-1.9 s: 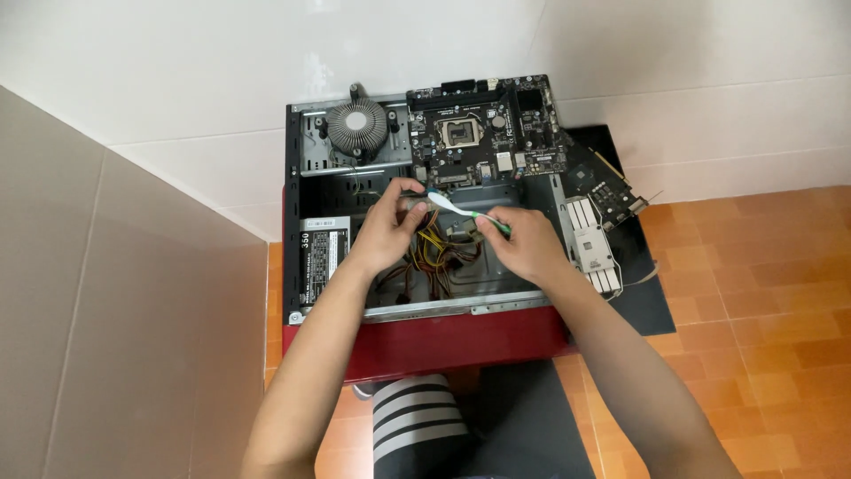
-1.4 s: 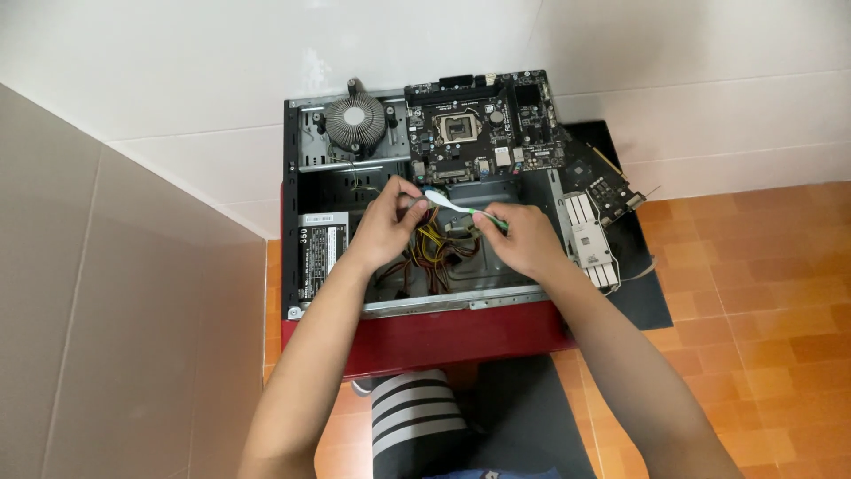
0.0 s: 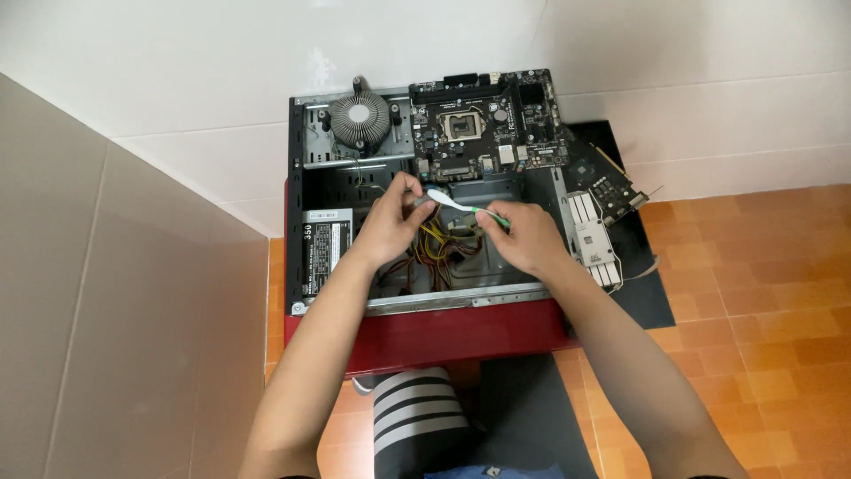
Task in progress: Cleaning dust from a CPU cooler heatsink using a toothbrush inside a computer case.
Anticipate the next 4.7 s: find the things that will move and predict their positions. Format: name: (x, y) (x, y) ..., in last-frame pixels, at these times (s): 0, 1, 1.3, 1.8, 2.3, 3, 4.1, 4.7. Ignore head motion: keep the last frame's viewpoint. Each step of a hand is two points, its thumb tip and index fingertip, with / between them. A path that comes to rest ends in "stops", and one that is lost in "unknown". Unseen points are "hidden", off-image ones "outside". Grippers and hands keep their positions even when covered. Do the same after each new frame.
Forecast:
left hand: (430, 205)/(419, 198) (423, 217)/(434, 187) (422, 217)/(429, 205) (447, 231)/(441, 206) (443, 229)/(435, 189) stops

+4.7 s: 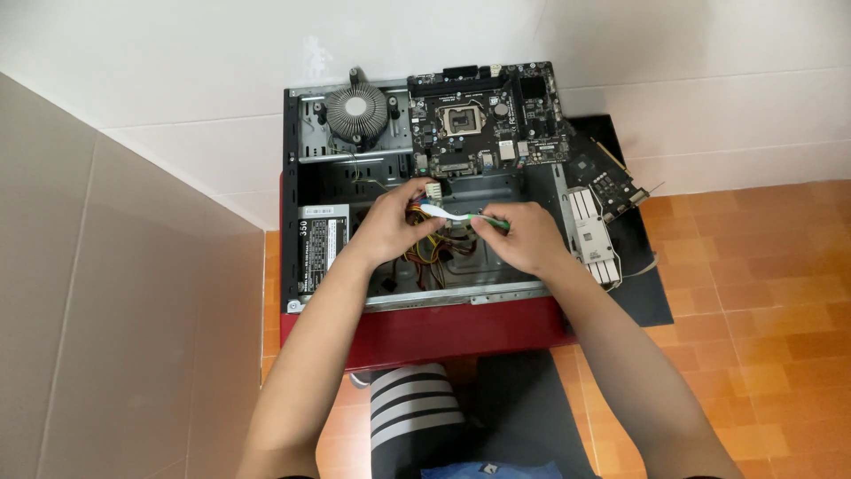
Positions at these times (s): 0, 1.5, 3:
bundle of multicolored power cables: (424, 239) (424, 236) (428, 257)
left hand: (441, 223)/(435, 185) (441, 219)/(432, 180) (452, 250)/(455, 227)
right hand: (476, 220)/(491, 241) (480, 215)/(498, 239) (470, 242)/(462, 210)

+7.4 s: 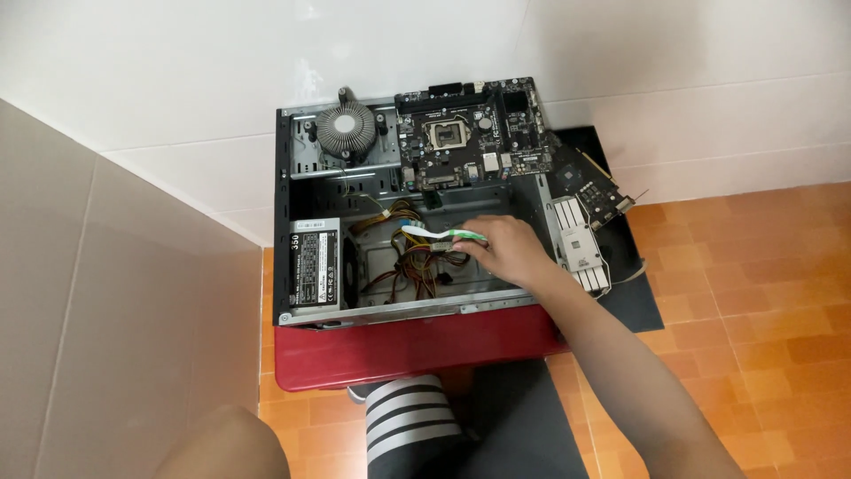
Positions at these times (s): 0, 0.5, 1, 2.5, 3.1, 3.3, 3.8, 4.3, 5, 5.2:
green and white toothbrush: (444, 234) (444, 235) (444, 229) (483, 202) (511, 195) (506, 195) (501, 185) (500, 203) (507, 196) (507, 186)
round finned CPU cooler: (344, 128) (344, 128) (344, 128) (390, 143) (454, 194) (451, 196) (453, 191) (450, 204) (455, 210) (448, 207)
bundle of multicolored power cables: (418, 257) (414, 256) (404, 251) (406, 280) stops
right hand: (458, 245)/(464, 248) (457, 245)/(465, 248) (457, 242)/(465, 242) (465, 221)/(490, 225) (464, 226)/(498, 211) (465, 219)/(497, 212) (470, 205)/(494, 203) (471, 221)/(486, 197) (475, 226)/(491, 195) (469, 221)/(489, 204)

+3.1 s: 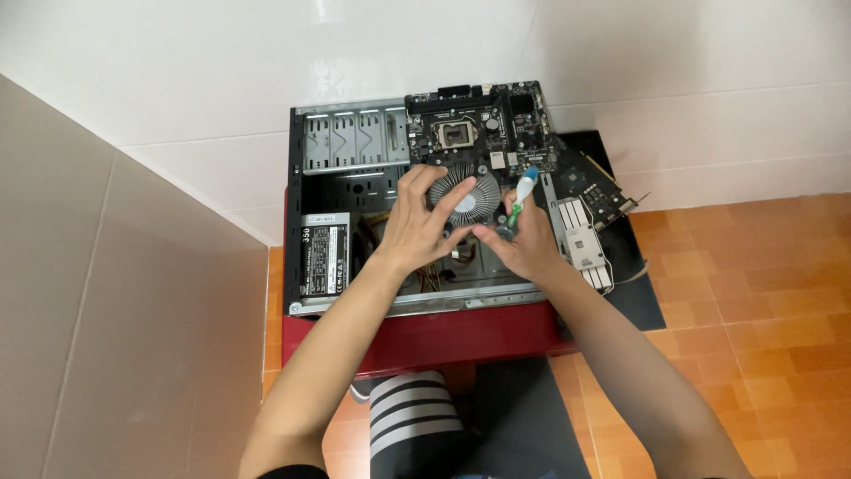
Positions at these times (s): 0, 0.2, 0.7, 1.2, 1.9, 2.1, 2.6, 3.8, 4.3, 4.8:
green and white toothbrush: (520, 198) (515, 199) (511, 188) (509, 206) (516, 200) (516, 189) (460, 215) (464, 203) stops
round finned CPU cooler: (464, 197) (462, 199) (464, 193) (461, 206) (465, 212) (458, 209) (439, 191) stops
left hand: (469, 221)/(473, 180) (470, 224)/(470, 181) (463, 205)/(449, 153) (469, 226)/(457, 166) (466, 231)/(462, 196) (463, 224)/(453, 193) (445, 200)/(422, 161) (445, 197)/(424, 169) (443, 194)/(425, 170) (438, 196)/(419, 171)
right hand: (473, 228)/(506, 214) (474, 221)/(506, 215) (480, 208)/(503, 206) (481, 223)/(496, 199) (484, 228)/(500, 198) (479, 223)/(498, 206) (469, 225)/(483, 244) (476, 212)/(490, 235) stops

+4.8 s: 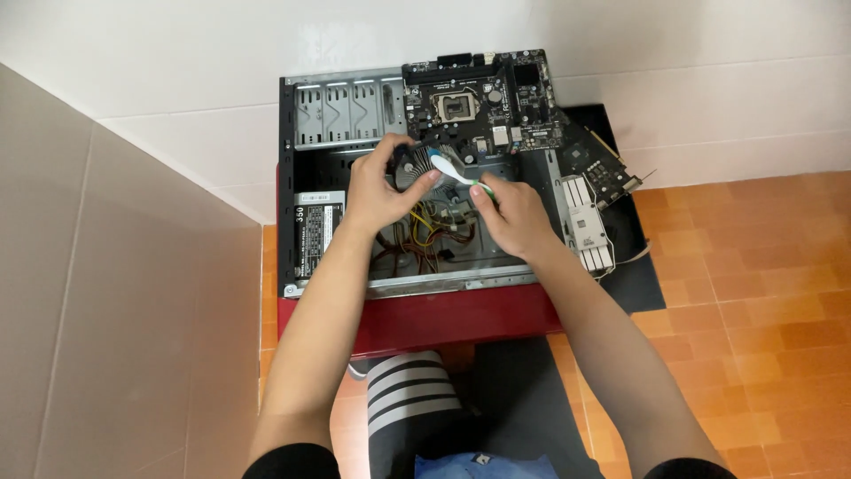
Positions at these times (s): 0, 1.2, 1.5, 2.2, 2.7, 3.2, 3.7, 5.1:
left hand: (434, 172)/(415, 147) (435, 174)/(416, 150) (434, 175)/(414, 151) (431, 167)/(414, 145) (421, 157)/(416, 145) stops

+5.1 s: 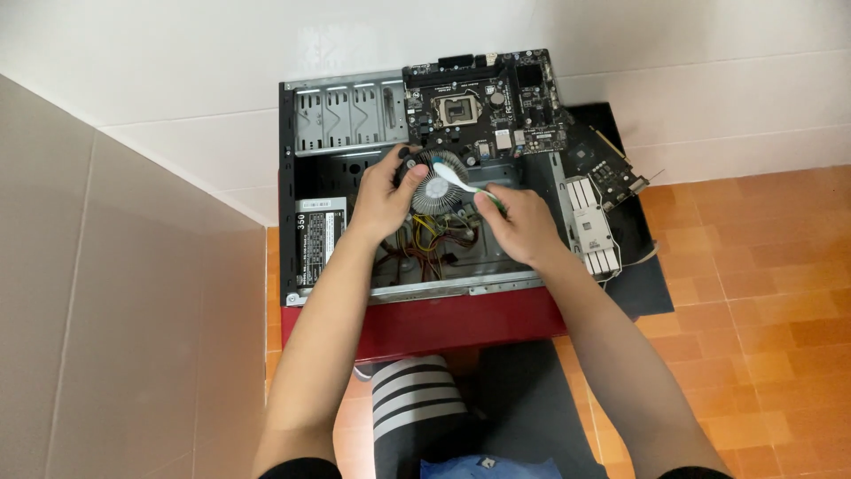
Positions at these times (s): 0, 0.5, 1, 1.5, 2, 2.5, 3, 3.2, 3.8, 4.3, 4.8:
left hand: (425, 164)/(425, 155) (427, 167)/(427, 155) (429, 171)/(427, 160) (430, 172)/(424, 161) (433, 171)/(421, 153) stops

